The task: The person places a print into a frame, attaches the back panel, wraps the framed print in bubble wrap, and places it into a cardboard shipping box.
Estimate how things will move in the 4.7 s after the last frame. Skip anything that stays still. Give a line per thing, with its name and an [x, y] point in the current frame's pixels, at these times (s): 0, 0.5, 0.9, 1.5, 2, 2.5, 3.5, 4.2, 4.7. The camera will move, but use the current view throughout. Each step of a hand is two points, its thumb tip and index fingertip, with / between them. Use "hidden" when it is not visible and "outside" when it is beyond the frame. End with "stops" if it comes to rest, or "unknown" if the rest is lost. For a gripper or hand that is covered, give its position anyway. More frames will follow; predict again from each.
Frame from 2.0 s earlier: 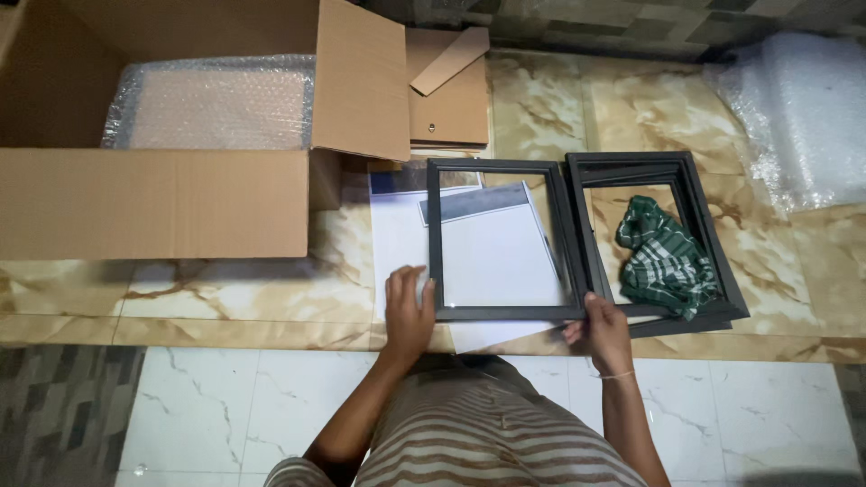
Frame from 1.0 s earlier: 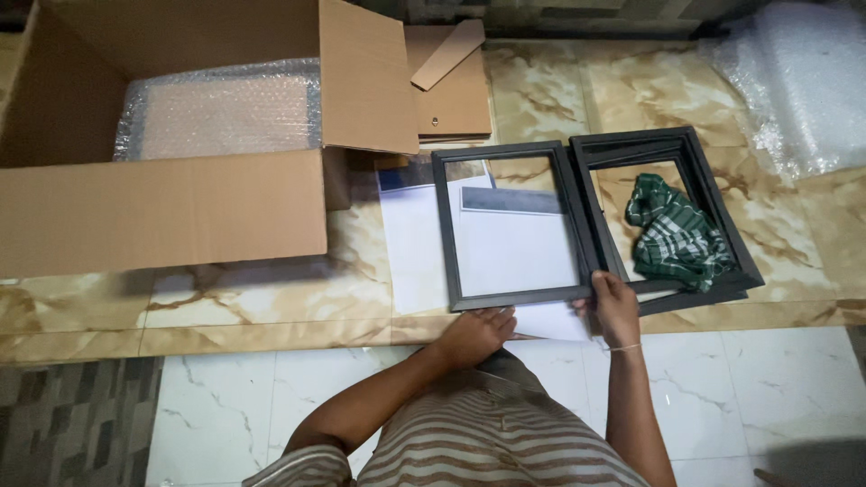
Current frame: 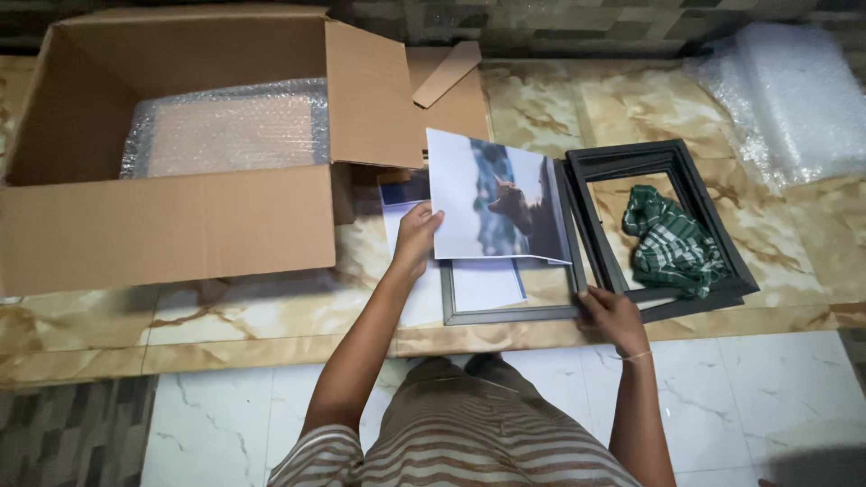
cat photo print: [495, 198] [486, 217] [492, 207] [577, 218] [532, 218] [557, 206] [582, 190] [578, 197] [539, 221]
left hand: [442, 213]/[443, 206] [436, 236]/[419, 223] [467, 229]/[446, 210] [484, 274]/[490, 250] [491, 261]/[479, 256] [458, 277]/[445, 271] [459, 280]/[447, 268] [502, 259]/[491, 250] [482, 274]/[471, 255]
right hand: [578, 291]/[584, 289] [577, 278]/[587, 255] [570, 260]/[560, 238] [667, 183]/[678, 179] [602, 204]/[604, 177] [625, 195]/[626, 182] [646, 221]/[643, 200] [608, 249]/[611, 248] [567, 301]/[565, 270]

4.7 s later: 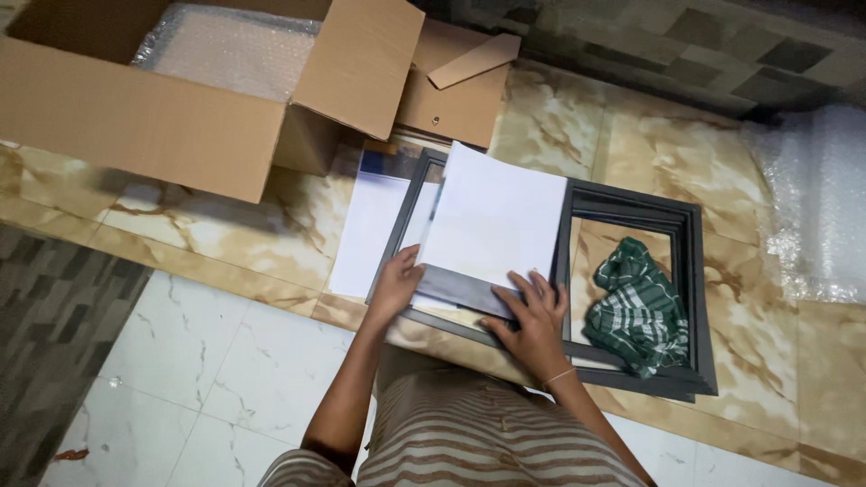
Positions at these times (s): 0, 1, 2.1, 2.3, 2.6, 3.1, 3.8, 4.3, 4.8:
cat photo print: [492, 233] [468, 247] [467, 253] [468, 256] [470, 261] stops
left hand: [421, 267]/[420, 245] [392, 271]/[391, 262] [432, 200]/[425, 175] [441, 192]/[434, 164] [444, 194]/[436, 167] [433, 185]/[431, 163] [423, 184]/[421, 167] stops
right hand: [485, 321]/[494, 290] [478, 296]/[482, 276] [467, 199]/[498, 185] [465, 204]/[493, 182] [525, 178]/[556, 152] [549, 189]/[561, 181] [535, 187]/[550, 179] [529, 186]/[549, 179] [479, 135]/[507, 131]

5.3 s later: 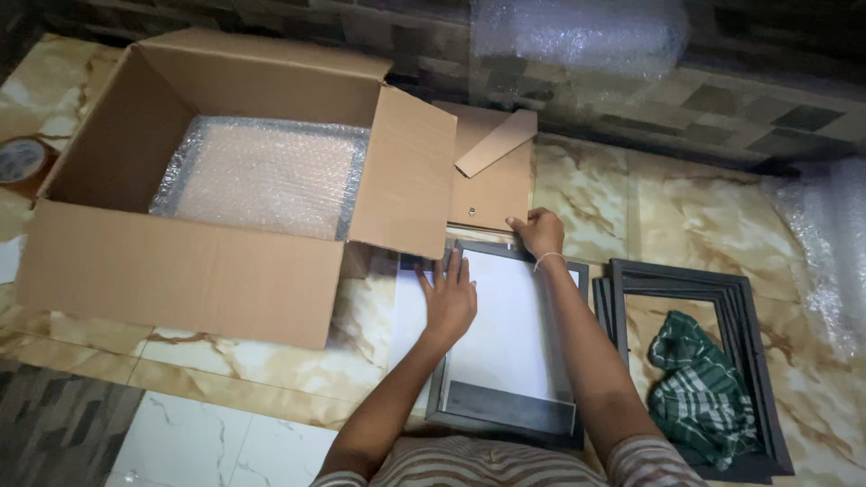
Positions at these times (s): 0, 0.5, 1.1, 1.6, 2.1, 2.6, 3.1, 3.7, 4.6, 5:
brown back panel with stand: [486, 168] [489, 171] [522, 202] [562, 274] [606, 327] [587, 340] [519, 349] [453, 349] [425, 343] [423, 352]
left hand: [473, 285]/[465, 261] [472, 286]/[465, 263] [472, 283]/[469, 261] [492, 281]/[496, 274] [532, 316]/[536, 315] [518, 335]/[513, 324] [447, 326]/[455, 320] [389, 328]/[400, 325] [368, 323]/[377, 321] [367, 325]/[377, 325]
right hand: [511, 222]/[527, 218] [526, 214]/[538, 213] [575, 256]/[583, 249] [605, 361]/[618, 346] [656, 352]/[669, 337] [645, 342]/[652, 325] [548, 303]/[571, 273] [382, 260]/[395, 239] [306, 279]/[328, 248] [305, 283]/[294, 211]

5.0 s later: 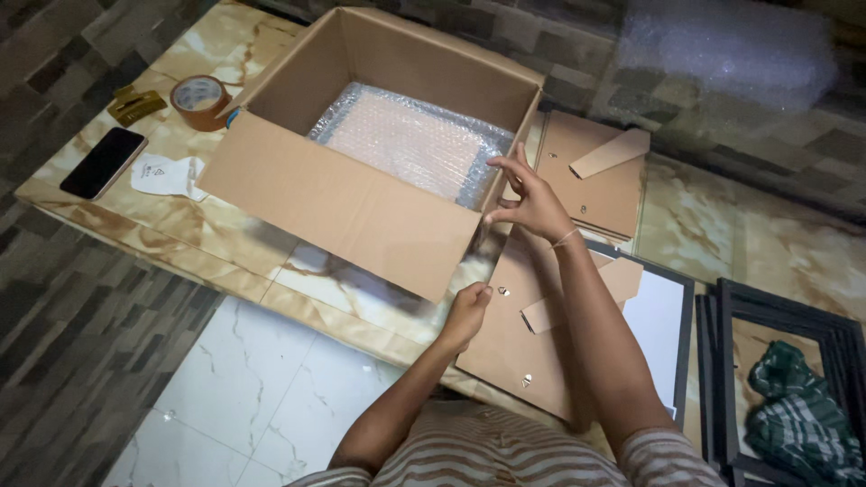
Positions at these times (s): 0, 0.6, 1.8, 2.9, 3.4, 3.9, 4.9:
brown back panel with stand: [544, 322] [537, 317] [625, 311] [659, 346] [648, 339] [648, 338] [640, 338]
left hand: [488, 290]/[496, 292] [477, 283]/[484, 285] [553, 291]/[561, 290] [588, 319]/[593, 306] [578, 320]/[581, 310] [585, 320]/[583, 302] [592, 329]/[586, 302]
right hand: [483, 225]/[489, 158] [471, 220]/[480, 161] [682, 280]/[713, 255] [722, 331]/[745, 313] [710, 320]/[732, 302] [708, 314]/[734, 291] [701, 300]/[703, 282]

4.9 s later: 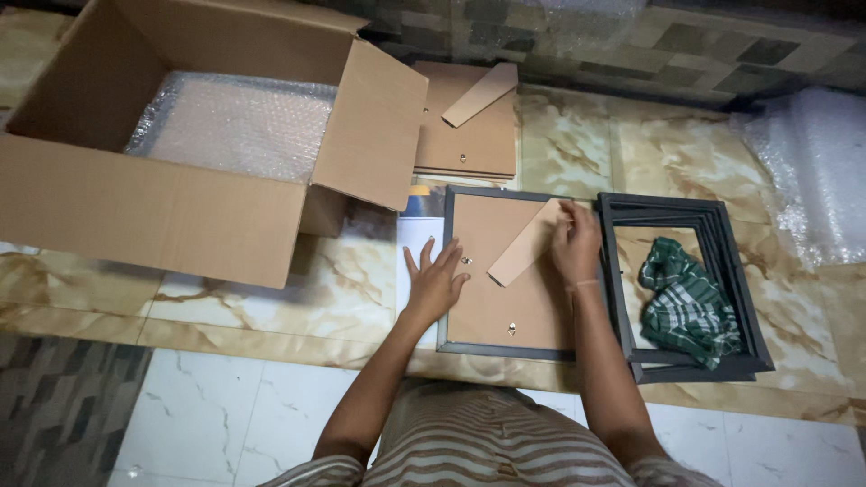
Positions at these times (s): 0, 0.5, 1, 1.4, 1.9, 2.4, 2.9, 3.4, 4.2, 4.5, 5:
left hand: [467, 276]/[459, 250] [465, 274]/[459, 247] [487, 247]/[478, 231] [506, 241]/[493, 219] [538, 255]/[498, 221] [518, 251]/[528, 242] [547, 269]/[532, 244] [525, 276]/[537, 255] [438, 304]/[436, 274] [437, 305]/[435, 274] [436, 263]/[436, 239]
right hand: [564, 220]/[562, 202] [546, 191]/[539, 207] [504, 182]/[502, 200] [546, 204]/[543, 219] [560, 211]/[561, 233] [558, 221]/[561, 246] [569, 241]/[567, 268] [552, 271]/[552, 294] [443, 273]/[444, 300] [438, 236]/[442, 263] [487, 208]/[484, 227]

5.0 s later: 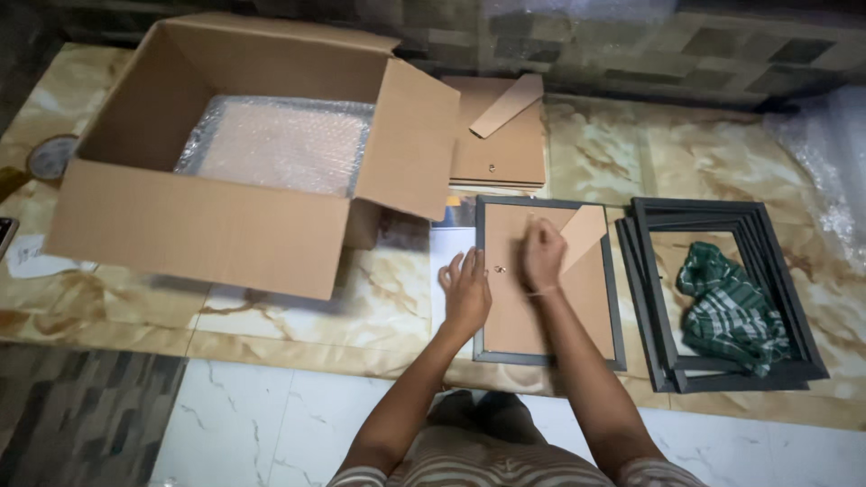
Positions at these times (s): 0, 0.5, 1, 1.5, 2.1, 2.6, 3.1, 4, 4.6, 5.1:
bubble wrap sheet: [828, 169] [828, 169] [828, 169] [828, 169] [617, 152] [585, 179] [572, 202] [564, 256] [565, 249] [547, 257]
left hand: [482, 276]/[481, 252] [488, 274]/[481, 252] [494, 278]/[480, 258] [518, 306]/[513, 280] [572, 292]/[572, 270] [555, 241]/[558, 247] [558, 229]/[550, 222] [550, 273]/[527, 232] [560, 270]/[547, 238] [481, 268]/[456, 234]
right hand: [532, 221]/[529, 239] [588, 275]/[608, 263] [605, 282]/[605, 266] [588, 273]/[589, 259] [595, 246]/[600, 238] [572, 246]/[569, 244] [638, 245]/[661, 239] [595, 276]/[607, 264] [630, 256]/[637, 247] [661, 262]/[688, 246]

